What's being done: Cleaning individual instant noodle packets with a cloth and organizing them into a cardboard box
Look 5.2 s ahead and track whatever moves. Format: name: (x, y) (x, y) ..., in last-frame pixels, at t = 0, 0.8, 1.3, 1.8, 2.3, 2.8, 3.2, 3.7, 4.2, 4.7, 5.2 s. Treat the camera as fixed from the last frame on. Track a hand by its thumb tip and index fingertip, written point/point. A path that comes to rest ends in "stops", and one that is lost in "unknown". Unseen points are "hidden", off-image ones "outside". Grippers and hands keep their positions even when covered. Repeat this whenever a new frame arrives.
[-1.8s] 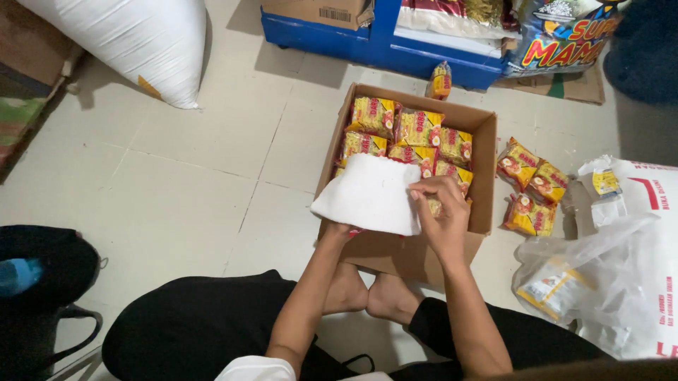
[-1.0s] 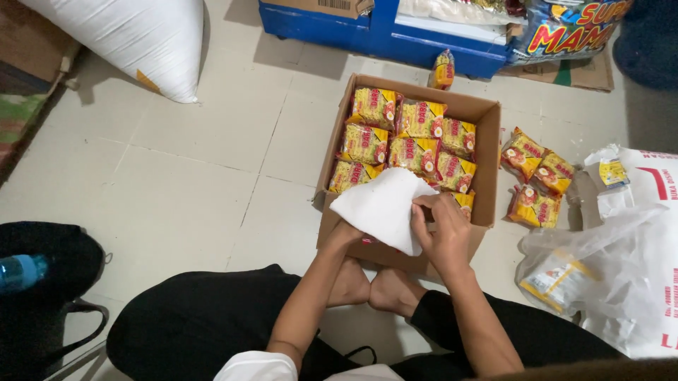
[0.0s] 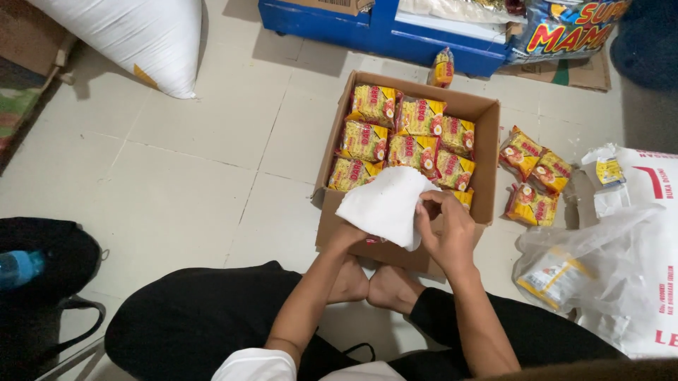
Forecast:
white cleaning cloth: (386, 205) (386, 202) (398, 198) (386, 202) (384, 200) (416, 190) (390, 206) (403, 216) (412, 207) (384, 227) (402, 230)
yellow instant noodle packet: hidden (393, 166) (393, 168) (394, 170) (384, 203) (391, 190) (398, 179) (403, 190) (388, 226) (385, 184) (389, 190)
left hand: (362, 204)/(345, 191) (416, 216)/(391, 193) (393, 205)/(368, 178) (365, 179)/(379, 175) (372, 176)/(369, 182) (400, 188)/(386, 167) (369, 172)/(378, 169) (403, 196)/(410, 202) (388, 181)/(409, 188) (351, 168)/(388, 166) (364, 171)/(399, 170)
right hand: (422, 204)/(424, 195) (398, 215)/(417, 177) (406, 195)/(432, 160) (391, 202)/(416, 176) (389, 201)/(385, 196) (414, 192)/(417, 185) (402, 207)/(394, 191) (429, 188)/(440, 171) (432, 189)/(418, 181) (386, 227)/(392, 179) (409, 221)/(399, 191)

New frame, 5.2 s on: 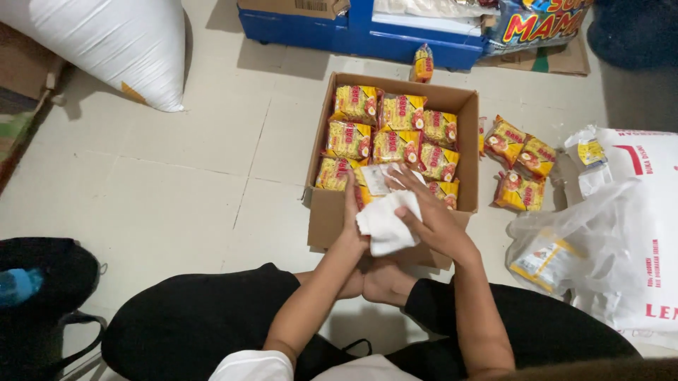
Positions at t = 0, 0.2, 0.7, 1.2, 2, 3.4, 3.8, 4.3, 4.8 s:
white cleaning cloth: (389, 221) (379, 221) (437, 198) (461, 176) (471, 175) (459, 178) (451, 180) (500, 170) (575, 149)
yellow instant noodle packet: (376, 185) (368, 186) (403, 181) (439, 186) (445, 186) (434, 186) (434, 185) (442, 189) (442, 189)
left hand: (350, 167)/(385, 165) (337, 167)/(371, 167) (375, 172)/(420, 205) (344, 167)/(379, 161) (290, 163)/(297, 156) stops
right hand: (394, 212)/(383, 184) (381, 218)/(377, 180) (424, 207)/(440, 173) (453, 179)/(478, 179) (465, 178)/(484, 182) (458, 183)/(472, 193) (462, 189)/(467, 185) (507, 177)/(516, 168) (574, 153)/(618, 146)

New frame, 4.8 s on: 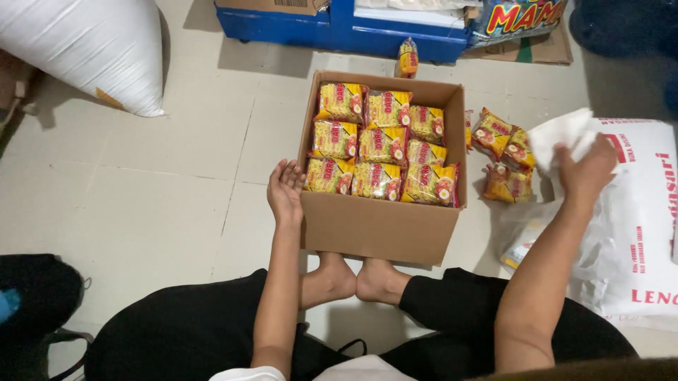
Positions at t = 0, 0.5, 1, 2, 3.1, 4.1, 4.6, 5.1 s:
white cleaning cloth: (561, 139) (505, 177) (500, 183) (501, 170) (368, 239) (364, 209) (418, 198) (425, 214)
yellow instant noodle packet: (507, 184) hidden hidden hidden (364, 192) (345, 183) (398, 171) (374, 190)
left hand: (279, 167)/(284, 163) (276, 168)/(285, 162) (275, 169)/(285, 164) (255, 172)/(274, 163) (376, 202)/(381, 199) (357, 176)/(336, 160) (357, 202)/(355, 152) (390, 233)/(375, 184)
right hand: (561, 143)/(603, 135) (483, 180)/(522, 173) (493, 181)/(531, 181) (496, 176)/(538, 189) (359, 227)/(377, 171) (358, 231)/(365, 169) (405, 206)/(422, 154) (427, 187)/(417, 170)

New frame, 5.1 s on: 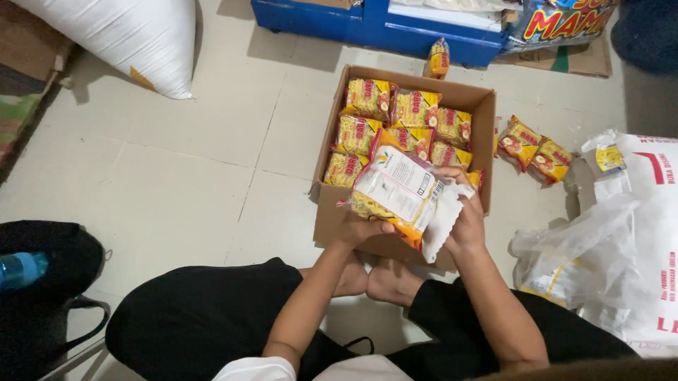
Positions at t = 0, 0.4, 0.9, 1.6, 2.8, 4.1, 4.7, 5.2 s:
white cleaning cloth: (445, 217) (454, 188) (387, 196) (360, 195) (377, 187) (425, 213) (457, 170) (366, 190)
yellow instant noodle packet: (394, 188) (387, 190) (385, 226) (392, 180) (374, 220) (402, 184) (379, 191) (403, 192)
left hand: (407, 233)/(396, 183) (357, 205)/(360, 202) (379, 191)/(409, 186) (348, 160)/(374, 160) (352, 176)/(367, 173) (343, 167)/(382, 157) (344, 152)/(372, 152) (359, 173)/(374, 169)
right hand: (449, 190)/(441, 172) (469, 227)/(473, 176) (388, 223)/(373, 191) (351, 244)/(341, 207) (370, 222)/(360, 187) (419, 178)/(415, 179) (498, 168)/(477, 160) (347, 246)/(342, 199)

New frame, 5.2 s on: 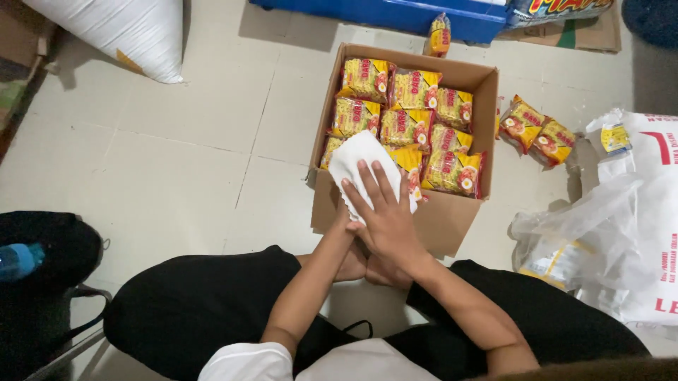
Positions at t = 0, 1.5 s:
white cleaning cloth: (363, 173) (387, 169)
yellow instant noodle packet: (403, 175) (380, 211)
left hand: (357, 156)/(373, 151) (373, 160)/(375, 159)
right hand: (344, 230)/(340, 183) (378, 211)/(365, 168)

